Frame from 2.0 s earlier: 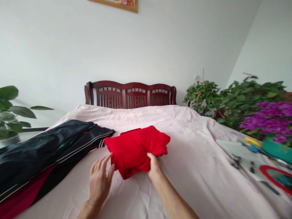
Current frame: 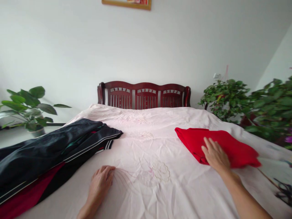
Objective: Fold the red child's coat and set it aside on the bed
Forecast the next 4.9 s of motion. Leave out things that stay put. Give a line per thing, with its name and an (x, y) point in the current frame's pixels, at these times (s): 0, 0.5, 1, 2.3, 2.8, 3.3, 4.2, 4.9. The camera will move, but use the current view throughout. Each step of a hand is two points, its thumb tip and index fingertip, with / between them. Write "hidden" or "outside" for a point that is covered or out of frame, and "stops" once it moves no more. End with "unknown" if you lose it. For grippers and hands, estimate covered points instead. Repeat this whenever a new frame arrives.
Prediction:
left hand: (111, 172)/(115, 169) (112, 173)/(116, 168) (115, 187)/(119, 173) (110, 195)/(117, 180) unknown
right hand: (205, 147)/(207, 140) (185, 159)/(184, 151) (167, 171)/(165, 163) (169, 173)/(165, 164) stops

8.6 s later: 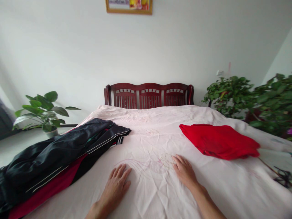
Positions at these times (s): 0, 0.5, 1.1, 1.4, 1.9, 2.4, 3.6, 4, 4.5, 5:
dark navy garment with white stripes: (62, 151) (62, 151) (62, 151) (62, 151) (62, 151) (62, 151) (58, 153) (87, 151) (134, 168) (135, 171)
left hand: (127, 180)/(131, 169) (127, 181)/(131, 169) (127, 180)/(131, 169) (127, 180)/(131, 169) (127, 181)/(131, 169) (126, 179)/(130, 169) (66, 147)/(61, 147) (97, 134)/(97, 135) (113, 158)/(114, 152) (110, 169)/(110, 161)

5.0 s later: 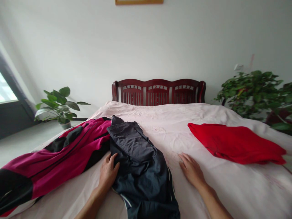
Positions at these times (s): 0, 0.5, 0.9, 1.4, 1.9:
right hand: (181, 161)/(178, 155) (182, 161)/(179, 155) (182, 160)/(178, 155) (182, 160)/(178, 155) (155, 175)/(153, 156)

